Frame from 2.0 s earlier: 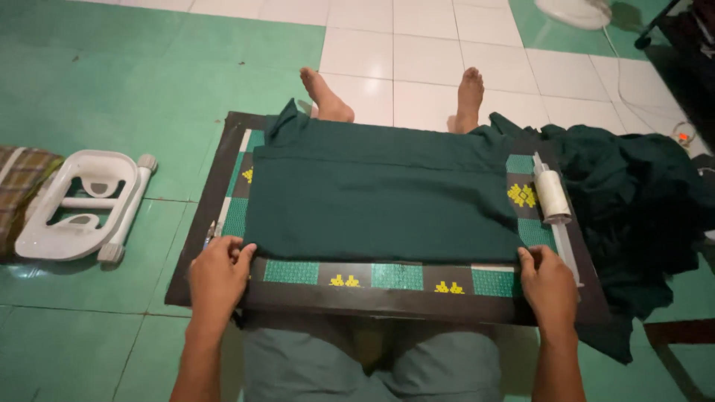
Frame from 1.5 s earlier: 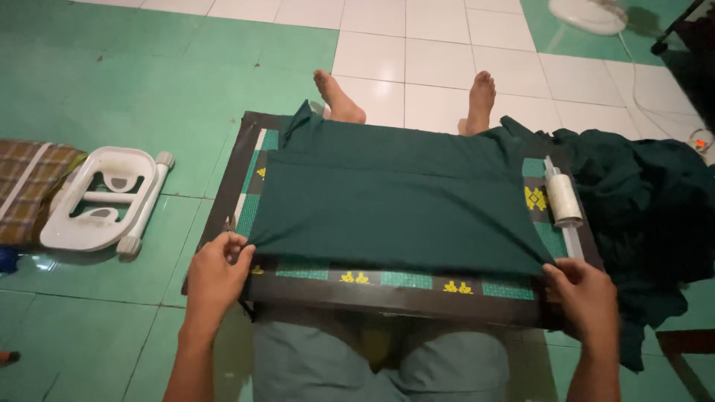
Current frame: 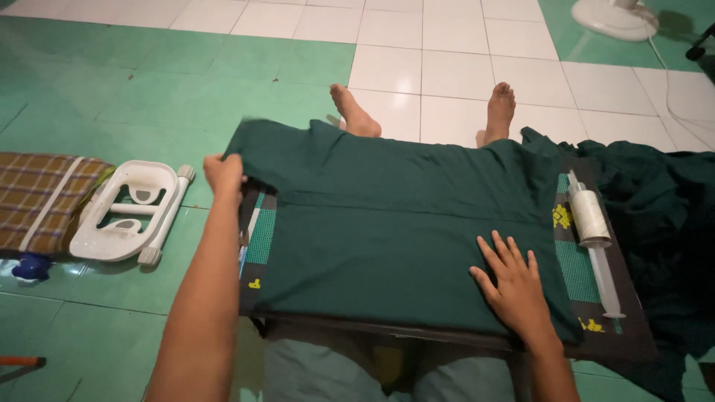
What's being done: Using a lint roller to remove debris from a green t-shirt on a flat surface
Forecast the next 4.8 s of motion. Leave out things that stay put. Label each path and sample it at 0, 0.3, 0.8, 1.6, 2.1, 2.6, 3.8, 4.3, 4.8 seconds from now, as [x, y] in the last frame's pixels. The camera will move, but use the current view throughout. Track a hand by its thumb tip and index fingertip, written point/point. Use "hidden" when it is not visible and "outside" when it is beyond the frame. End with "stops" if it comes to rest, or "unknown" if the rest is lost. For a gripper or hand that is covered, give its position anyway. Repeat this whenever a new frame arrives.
dark green t-shirt: [408, 229] [407, 229] [389, 229] [403, 218] [416, 231] stops
white lint roller: [590, 220] [590, 220] [590, 220] [590, 220] [590, 220] [611, 161] [663, 184] [363, 257] [339, 251]
left hand: [234, 161]/[233, 159] [227, 178]/[213, 166] [329, 150]/[319, 134] [356, 164]/[341, 135] [531, 347]/[537, 278] [542, 354]/[540, 286] [470, 320]/[471, 276] [353, 318]/[329, 279] [354, 321]/[342, 285]
right hand: [473, 272]/[478, 240] [473, 272]/[480, 240] [490, 157]/[506, 140] [533, 140]/[552, 133] [571, 243]/[606, 243] [589, 167]/[589, 173] [625, 211]/[644, 208] [389, 284]/[379, 260] [373, 261]/[368, 251]

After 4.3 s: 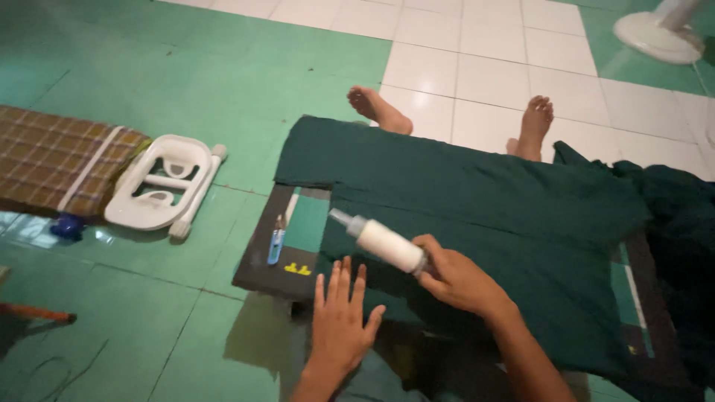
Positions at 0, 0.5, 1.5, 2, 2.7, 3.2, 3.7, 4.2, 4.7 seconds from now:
white lint roller: [393, 248] [368, 240] [368, 234] [395, 175] [418, 205] [437, 221] [432, 209] [452, 236] [453, 222]
left hand: [383, 306]/[363, 266] [385, 310]/[376, 273] [384, 310]/[371, 269] [383, 308]/[372, 269] [405, 297]/[387, 252] [417, 312]/[380, 250] stops
right hand: [423, 277]/[414, 252] [406, 253]/[402, 243] [403, 244]/[398, 231] [425, 199]/[426, 187] [443, 223]/[444, 211] [470, 240]/[468, 223] [464, 227]/[463, 215] [497, 261]/[496, 242] [491, 244]/[490, 228]

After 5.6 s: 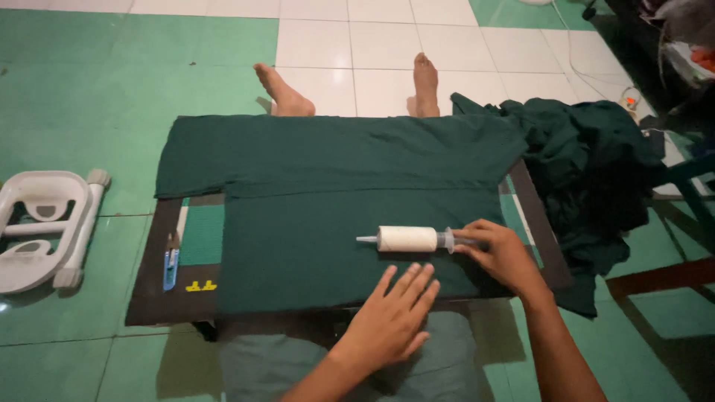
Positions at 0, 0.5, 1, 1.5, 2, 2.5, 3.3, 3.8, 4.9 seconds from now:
white lint roller: [410, 239] [402, 177] [447, 215] [437, 196] [475, 181] [480, 206] [481, 248] [493, 271] [413, 260]
left hand: [426, 335]/[433, 285] [421, 342]/[431, 281] [427, 339]/[436, 289] [472, 337]/[483, 284] [470, 337]/[489, 292] [470, 338]/[489, 294] [302, 290]/[291, 253] [248, 297]/[242, 264] [213, 298]/[230, 262]
right hand: [456, 248]/[449, 231] [446, 190]/[441, 177] [498, 229]/[490, 214] [487, 206]/[480, 193] [518, 202]/[514, 190] [523, 220]/[517, 204] [513, 259]/[508, 243] [530, 289]/[522, 264] [445, 273]/[437, 252]

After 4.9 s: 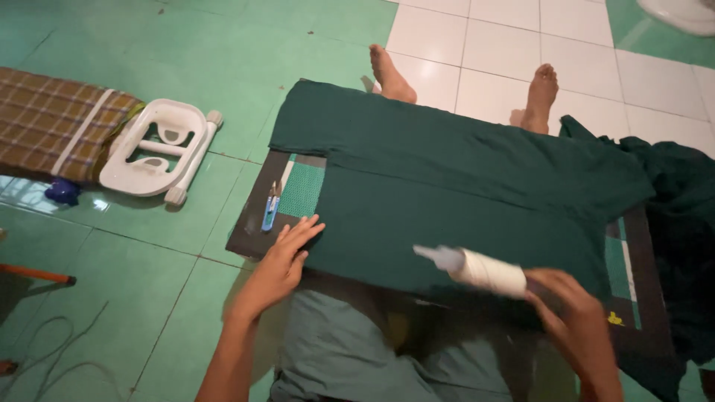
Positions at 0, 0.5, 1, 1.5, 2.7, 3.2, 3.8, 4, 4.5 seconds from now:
dark green t-shirt: [458, 201] [458, 201] [458, 201] [458, 201] [458, 201] [451, 189] [463, 181] [466, 181] [465, 238]
white lint roller: [494, 275] [438, 248] [410, 238] [362, 198] [599, 128] [592, 113] [626, 101] [669, 115] [672, 249]
left hand: [302, 251]/[324, 223] [306, 255]/[310, 211] [306, 252]/[306, 209] [276, 247]/[271, 198] [350, 89]/[347, 84] [370, 86]/[348, 95] [379, 78]/[379, 78] [370, 82]/[364, 79] [329, 183]/[321, 179]
right hand: [527, 297]/[524, 274] [470, 273]/[469, 256] [440, 258]/[437, 244] [393, 218]/[390, 207] [589, 171]/[596, 169] [583, 136]/[597, 144] [607, 141]/[619, 138] [636, 155]/[652, 146] [653, 270]/[667, 274]

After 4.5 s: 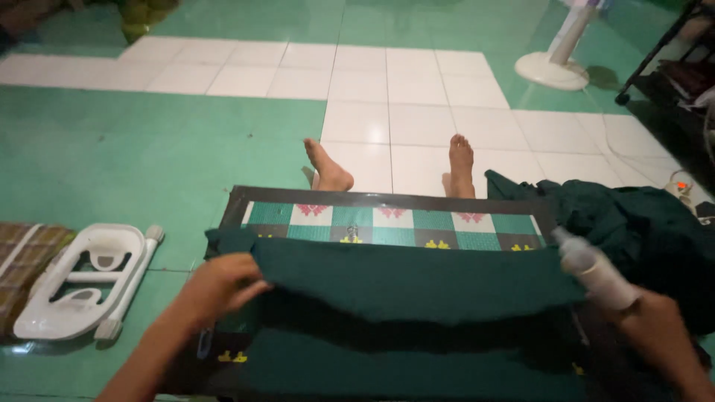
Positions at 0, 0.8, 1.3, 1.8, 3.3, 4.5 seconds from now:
dark green t-shirt: [413, 313] [408, 306] [408, 306] [408, 306] [386, 302] [401, 298]
white lint roller: [603, 281] [352, 276] [332, 244] [338, 225] [339, 229] [305, 225]
left hand: [267, 285]/[257, 283] [346, 348]/[328, 308] [341, 357]/[328, 315] [240, 300]/[211, 289] [239, 265]/[225, 265] [289, 295]/[244, 273]
right hand: [595, 306]/[609, 307] [383, 292]/[382, 286] [359, 250]/[359, 245] [366, 238]/[366, 229] [366, 238]/[367, 230] [337, 248]/[333, 232]

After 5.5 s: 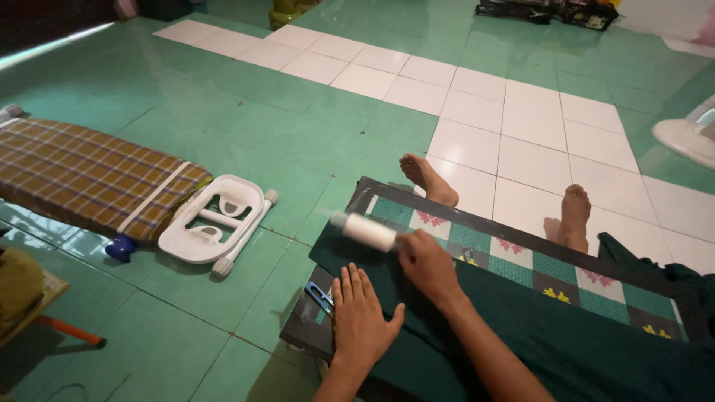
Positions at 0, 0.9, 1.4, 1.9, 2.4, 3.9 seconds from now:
white lint roller: [372, 233] [462, 279] [458, 256] [493, 292] [491, 284] [528, 313]
left hand: [402, 305]/[361, 269] [412, 315]/[370, 268] [409, 317]/[368, 270] outside/[515, 366] outside/[518, 382] outside/[529, 395]
right hand: [403, 251]/[399, 242] [489, 304]/[486, 291] [493, 282]/[490, 273] [535, 320]/[532, 306] [533, 311]/[528, 294] [586, 353]/[586, 337]

